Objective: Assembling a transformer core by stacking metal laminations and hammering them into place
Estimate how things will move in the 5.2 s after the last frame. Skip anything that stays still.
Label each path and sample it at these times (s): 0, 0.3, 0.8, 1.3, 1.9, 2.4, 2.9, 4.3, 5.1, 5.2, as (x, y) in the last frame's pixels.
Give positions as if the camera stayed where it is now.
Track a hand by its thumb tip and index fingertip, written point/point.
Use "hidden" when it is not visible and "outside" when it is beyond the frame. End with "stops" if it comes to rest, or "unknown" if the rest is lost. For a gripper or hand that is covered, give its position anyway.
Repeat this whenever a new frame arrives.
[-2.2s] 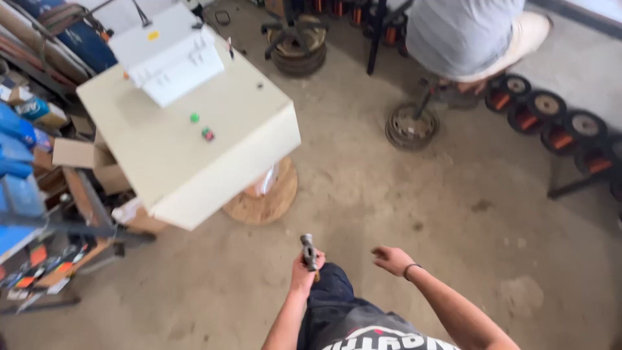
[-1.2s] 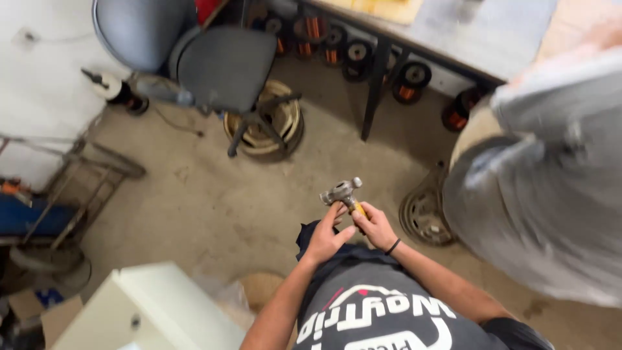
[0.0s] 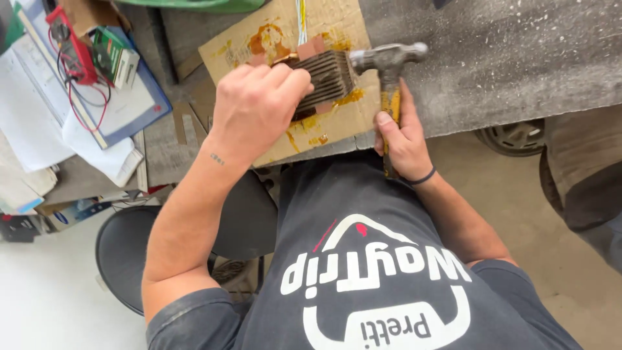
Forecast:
ball-peen hammer with yellow handle: (390, 92) (378, 104) (397, 98) (417, 95) (314, 91) (353, 125) (336, 121) (321, 121) (367, 139) (332, 123)
transformer core with coil and stacked laminations: (311, 80) (308, 74) (306, 73) (283, 77) (274, 78) (272, 81) (267, 77) (272, 76) (277, 79) (277, 78)
left hand: (312, 74)/(289, 96) (300, 69)/(290, 96) (302, 77)/(288, 94) (290, 97)/(278, 93) (238, 87)/(243, 107) (240, 90)/(253, 101) (241, 98)/(248, 95) (245, 100)/(255, 94) stops
right hand: (381, 115)/(399, 79) (367, 133)/(389, 100) (380, 123)/(403, 98) (401, 126)/(429, 85) (307, 128)/(300, 65) (338, 154)/(354, 105) (342, 151)/(349, 108) (323, 150)/(335, 110) (347, 165)/(374, 141) (330, 151)/(337, 119)

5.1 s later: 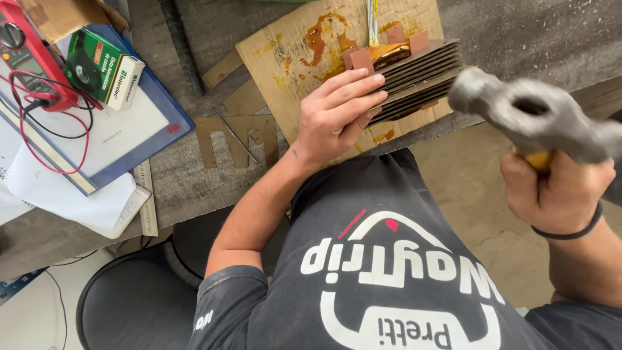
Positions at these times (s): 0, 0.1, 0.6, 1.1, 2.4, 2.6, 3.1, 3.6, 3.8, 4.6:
ball-peen hammer with yellow handle: (533, 128) (476, 118) (463, 113) (495, 137) (501, 109) (471, 125) (473, 112) (517, 135) (469, 116) (484, 119)
left hand: (373, 104)/(385, 96) (372, 105)/(386, 95) (363, 113)/(369, 104) (366, 124)/(368, 102) (375, 119)/(360, 80) stops
right hand: (513, 157)/(536, 129) (478, 146)/(482, 112) (471, 146)/(484, 97) (481, 164)/(507, 121) (491, 142)/(518, 140) (463, 143)/(446, 110) (476, 143)/(482, 114) (495, 160)/(517, 128) (469, 144)/(477, 105) (483, 147)/(500, 109)

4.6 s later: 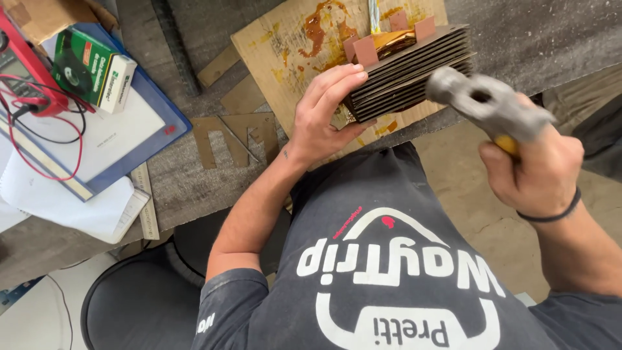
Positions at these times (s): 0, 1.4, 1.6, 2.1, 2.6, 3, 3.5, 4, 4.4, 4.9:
ball-peen hammer with yellow handle: (492, 113) (434, 104) (446, 119) (446, 101) (481, 114) (568, 65) (589, 163) (487, 87) (482, 90) (450, 105)
left hand: (376, 114)/(362, 77) (376, 116)/(355, 72) (376, 114)/(355, 74) (376, 113)/(357, 73) (367, 111)/(355, 76) (371, 116)/(355, 75) (400, 94)/(386, 52) (398, 94)/(386, 58) (398, 97)/(385, 60) (383, 112)/(358, 64)
right hand: (491, 142)/(509, 102) (450, 130)/(461, 87) (454, 142)/(454, 114) (460, 130)/(474, 87) (475, 141)/(492, 116) (533, 93)/(562, 71) (584, 148)/(599, 147) (504, 112)/(514, 72) (502, 115)/(513, 72) (478, 117)/(478, 78)

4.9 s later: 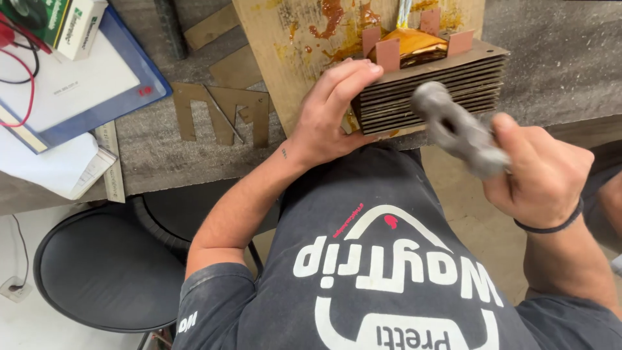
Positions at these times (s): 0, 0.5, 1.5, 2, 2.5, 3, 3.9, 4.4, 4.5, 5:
ball-peen hammer with yellow handle: (462, 134) (578, 97) (521, 52) (521, 52) hidden hidden hidden hidden hidden hidden
E-shaped metal lamination: (222, 107) (222, 107) (222, 107) (214, 105) (210, 113) (230, 114) (228, 118) (214, 116) (209, 115) (294, 182)
thin metal rod: (224, 114) (224, 114) hidden hidden (189, 125) (201, 156) (190, 153) stops
left hand: (390, 127)/(375, 70) (384, 124)/(368, 67) (286, 134)/(259, 91) (272, 114)/(210, 81) (216, 130)/(174, 85) (230, 129)/(183, 97) (220, 118)/(217, 100) (192, 142)/(190, 100) (182, 138)/(179, 98) (247, 164)/(253, 163)
right hand: (487, 153)/(500, 114) (550, 122)/(598, 99) (522, 44)/(480, 30) (522, 51)/(480, 39) (429, 122)/(431, 86) unknown

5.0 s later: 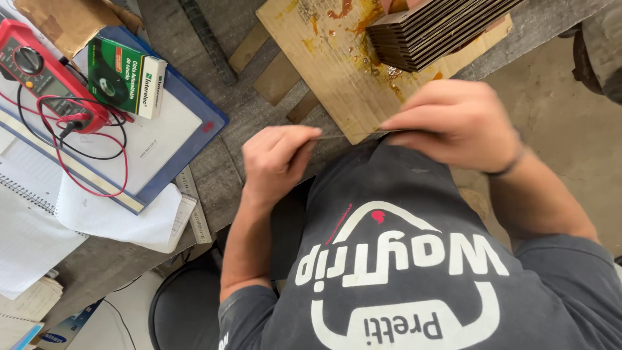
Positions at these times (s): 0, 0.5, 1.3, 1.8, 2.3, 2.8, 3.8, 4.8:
E-shaped metal lamination: (360, 134) outside outside outside outside outside outside outside
left hand: (311, 136)/(316, 134) (423, 35)/(427, 27) (421, 34)/(424, 24) (421, 40)/(426, 28) (478, 14)/outside (441, 22)/(484, 3) outside (465, 0)/(477, 2)
right hand: (389, 140)/(389, 124) outside outside outside outside outside outside outside

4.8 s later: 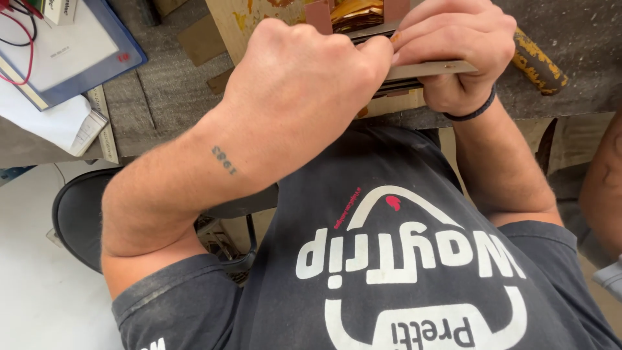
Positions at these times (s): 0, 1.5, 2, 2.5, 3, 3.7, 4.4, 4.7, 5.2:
E-shaped metal lamination: (413, 70) (390, 83) (401, 78) (408, 74) (372, 80) (383, 77) (388, 80) (382, 77) (382, 78)
left hand: (343, 69)/(349, 78) (320, 73)/(332, 93) (341, 67)/(346, 87) (356, 80)/(344, 75) (237, 91)/(338, 70) (298, 65)/(355, 73) (322, 102)/(355, 68) (319, 100)/(354, 67) (310, 104)/(350, 69)
right hand: (427, 49)/(396, 64) (438, 54)/(417, 50) (447, 37)/(421, 43) (452, 70)/(410, 60) (488, 95)/(423, 78) (504, 77)/(427, 73) (451, 39)/(431, 50) (449, 42)/(425, 48) (450, 36)/(429, 47)

